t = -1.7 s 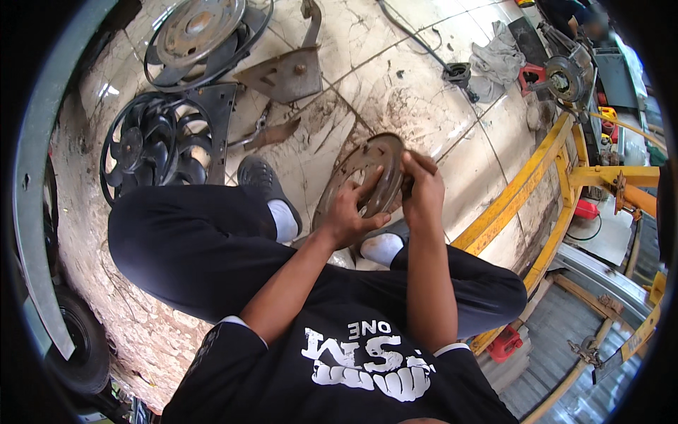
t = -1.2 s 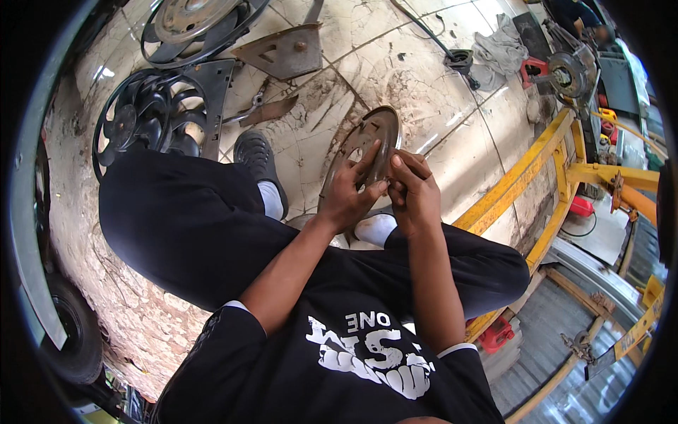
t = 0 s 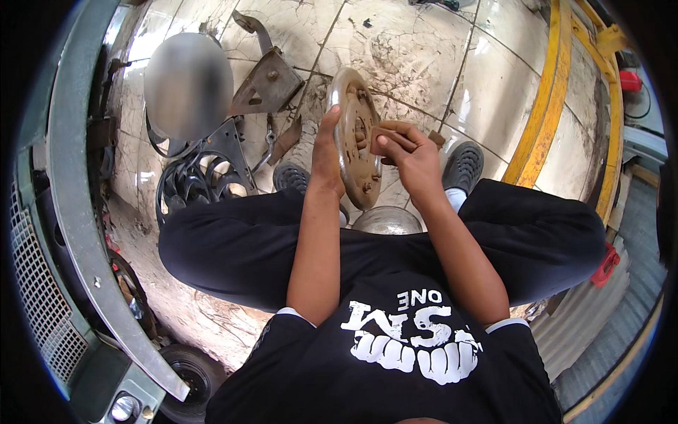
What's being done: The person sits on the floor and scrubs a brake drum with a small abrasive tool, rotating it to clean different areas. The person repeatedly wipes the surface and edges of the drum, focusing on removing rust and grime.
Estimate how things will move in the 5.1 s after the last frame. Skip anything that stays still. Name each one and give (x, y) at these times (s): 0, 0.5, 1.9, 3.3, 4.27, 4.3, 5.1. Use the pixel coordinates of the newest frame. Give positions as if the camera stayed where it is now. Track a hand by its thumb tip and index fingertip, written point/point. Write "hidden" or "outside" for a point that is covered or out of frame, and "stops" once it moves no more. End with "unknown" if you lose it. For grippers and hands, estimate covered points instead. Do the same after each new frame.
rusty round brake drum plate: (357, 138) (354, 138) (358, 144) (367, 146) (367, 148) (367, 148) (362, 144)
small reddish-brown sandpaper piece: (378, 141) (358, 156) (360, 157) (367, 144) (361, 143) (365, 131) (404, 116)
left hand: (334, 109)/(364, 112) (327, 119)/(363, 120) (331, 130)/(361, 125) (347, 129)/(376, 133) (341, 134)/(369, 133) (342, 132)/(370, 131) (372, 125)/(353, 104)
right hand: (379, 140)/(380, 126) (353, 158)/(354, 151) (355, 157)/(353, 149) (363, 146)/(362, 141) (356, 140)/(356, 134) (359, 133)/(359, 127) (405, 113)/(405, 99)

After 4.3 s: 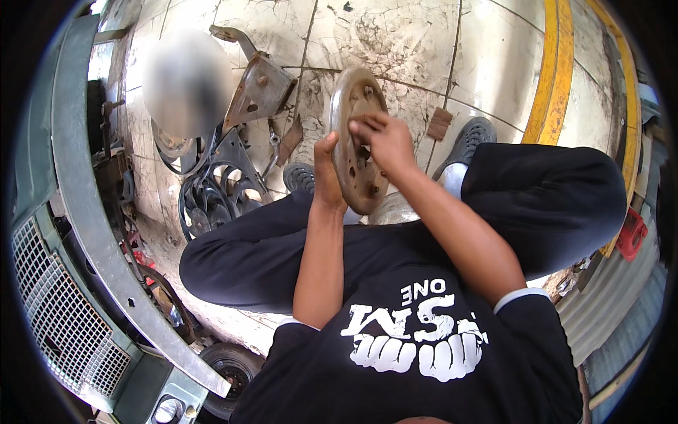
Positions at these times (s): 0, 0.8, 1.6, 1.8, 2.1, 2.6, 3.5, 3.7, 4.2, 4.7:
rusty round brake drum plate: (359, 141) (353, 139) (350, 125) (351, 115) (355, 102) (369, 100) stops
small reddish-brown sandpaper piece: (359, 122) (387, 104) (389, 117) (393, 120) (386, 126) (393, 133) (396, 123) (395, 122) (406, 134) (400, 148)
left hand: (329, 131)/(361, 123) (357, 119)/(336, 98) (373, 138)/(351, 106) (381, 143)/(361, 108) (377, 137)/(368, 108) (379, 136)/(374, 104) (383, 131)/(376, 120) (380, 128)/(374, 121) (388, 127)/(383, 124) (377, 127)/(381, 128)
right hand: (352, 125)/(353, 118) (385, 102)/(386, 84) (403, 108)/(401, 107) (407, 114)/(402, 109) (402, 130)/(390, 122) (398, 128)/(397, 124) (397, 124)/(394, 94) (393, 130)/(391, 100) (409, 111)/(400, 98) (402, 122)/(397, 121)

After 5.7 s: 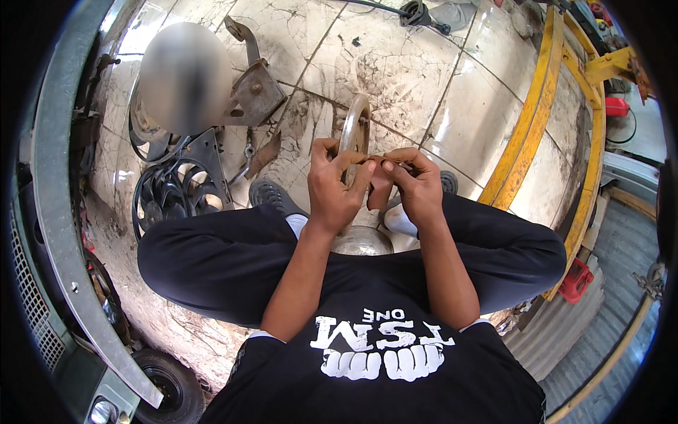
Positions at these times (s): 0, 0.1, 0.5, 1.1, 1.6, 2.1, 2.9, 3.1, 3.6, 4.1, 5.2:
rusty round brake drum plate: (355, 138) (354, 138) (353, 137) (356, 135) (362, 148) (336, 170) (331, 176) (330, 176) (331, 178) (335, 181) (339, 185)
small reddish-brown sandpaper piece: (379, 184) (374, 183) (371, 182) (372, 177) (385, 173) (341, 164) (333, 157) (329, 169) (336, 149) (328, 171) (322, 162)
left hand: (368, 163)/(362, 160) (366, 164)/(360, 159) (364, 163)/(358, 159) (375, 170)/(361, 164) (377, 167)/(359, 142) (311, 141)/(337, 144) (303, 143)/(334, 144) (305, 146)/(338, 148) (310, 149)/(334, 151) (301, 146)/(332, 144) (295, 153)/(324, 149)
right hand: (384, 165)/(383, 156) (382, 169)/(381, 162) (378, 175)/(379, 163) (374, 176)/(379, 163) (401, 156)/(392, 150) (336, 167)/(338, 155) (336, 164)/(332, 155) (330, 172)/(331, 163) (335, 159)/(336, 151) (329, 174)/(329, 168) (322, 166)/(320, 161)

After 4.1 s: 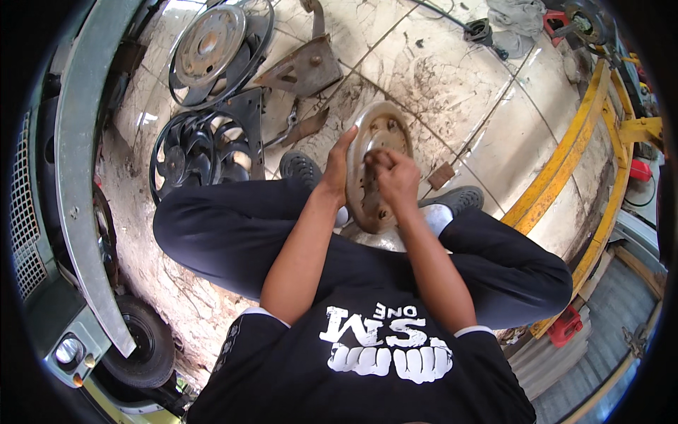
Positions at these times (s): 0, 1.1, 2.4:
small reddish-brown sandpaper piece: (372, 157) (368, 147) (360, 170)
left hand: (355, 125)/(383, 132) (345, 130)/(373, 134) (336, 140)/(362, 143)
right hand: (373, 160)/(373, 154) (367, 150)/(366, 145) (361, 174)/(359, 168)

